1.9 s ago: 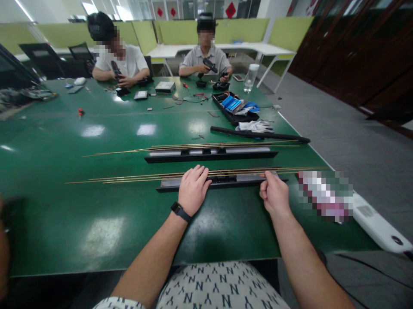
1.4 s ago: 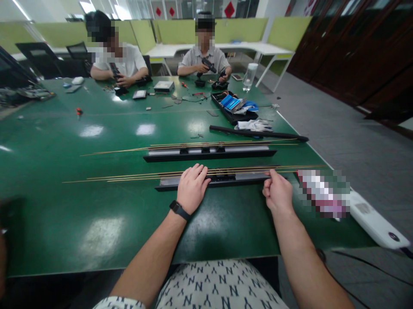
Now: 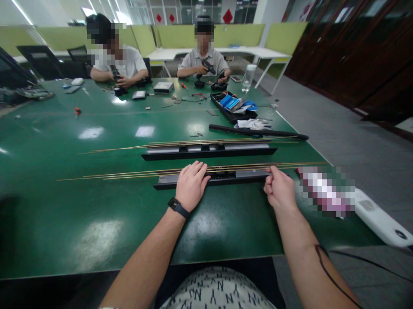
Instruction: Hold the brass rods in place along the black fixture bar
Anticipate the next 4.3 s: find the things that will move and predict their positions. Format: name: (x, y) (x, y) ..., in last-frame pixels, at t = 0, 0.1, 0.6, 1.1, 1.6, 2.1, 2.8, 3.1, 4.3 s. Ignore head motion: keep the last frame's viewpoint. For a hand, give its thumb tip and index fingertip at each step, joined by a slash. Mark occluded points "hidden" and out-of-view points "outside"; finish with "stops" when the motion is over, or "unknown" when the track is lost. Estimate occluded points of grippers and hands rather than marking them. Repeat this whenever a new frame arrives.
right hand: (270, 164)/(268, 170) (271, 164)/(269, 170) (262, 165)/(259, 170) (259, 166)/(256, 171) (265, 165)/(261, 170) stops

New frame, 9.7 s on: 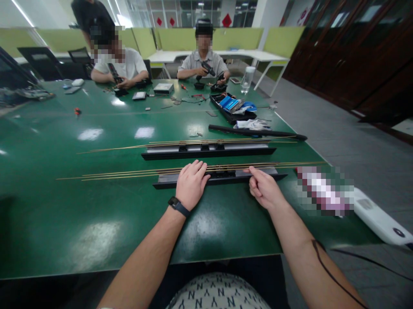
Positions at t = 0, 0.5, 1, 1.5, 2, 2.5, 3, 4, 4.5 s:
long thin brass rod: (206, 172) (214, 171) (220, 170) (213, 170) stops
right hand: (250, 166)/(246, 171) (267, 163)/(264, 168) (278, 164)/(274, 168) (261, 164)/(259, 169) (269, 163)/(266, 168) (263, 164)/(261, 169) (264, 164)/(261, 168) (261, 164)/(258, 169) (265, 163)/(263, 168)

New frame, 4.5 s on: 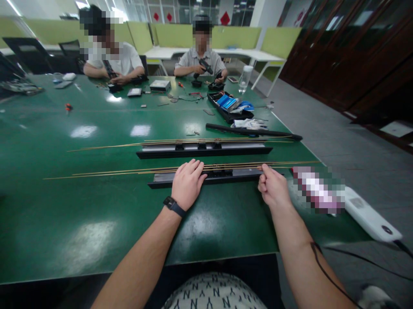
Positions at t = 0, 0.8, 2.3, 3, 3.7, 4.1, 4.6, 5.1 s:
right hand: (262, 163)/(259, 168) (256, 163)/(254, 169) (262, 163)/(259, 168) (263, 162)/(261, 167) (260, 163)/(257, 168) (256, 163)/(253, 168) stops

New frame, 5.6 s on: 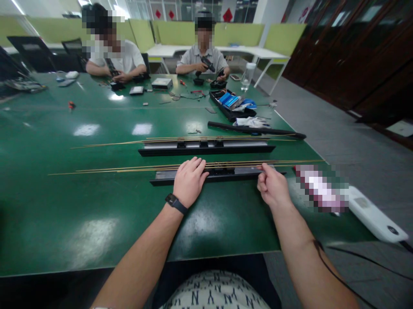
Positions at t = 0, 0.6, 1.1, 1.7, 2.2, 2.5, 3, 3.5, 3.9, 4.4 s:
long thin brass rod: (213, 167) (211, 168) (206, 168) (201, 169) stops

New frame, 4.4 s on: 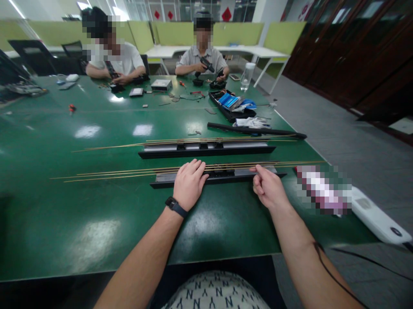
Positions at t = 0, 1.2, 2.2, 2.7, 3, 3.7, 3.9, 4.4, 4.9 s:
right hand: (255, 164)/(253, 169) (259, 164)/(255, 169) (260, 164)/(256, 169) (260, 164)/(256, 168) (261, 164)/(257, 168) (261, 163)/(258, 168) (257, 164)/(255, 169) (264, 163)/(261, 168) (263, 163)/(260, 168)

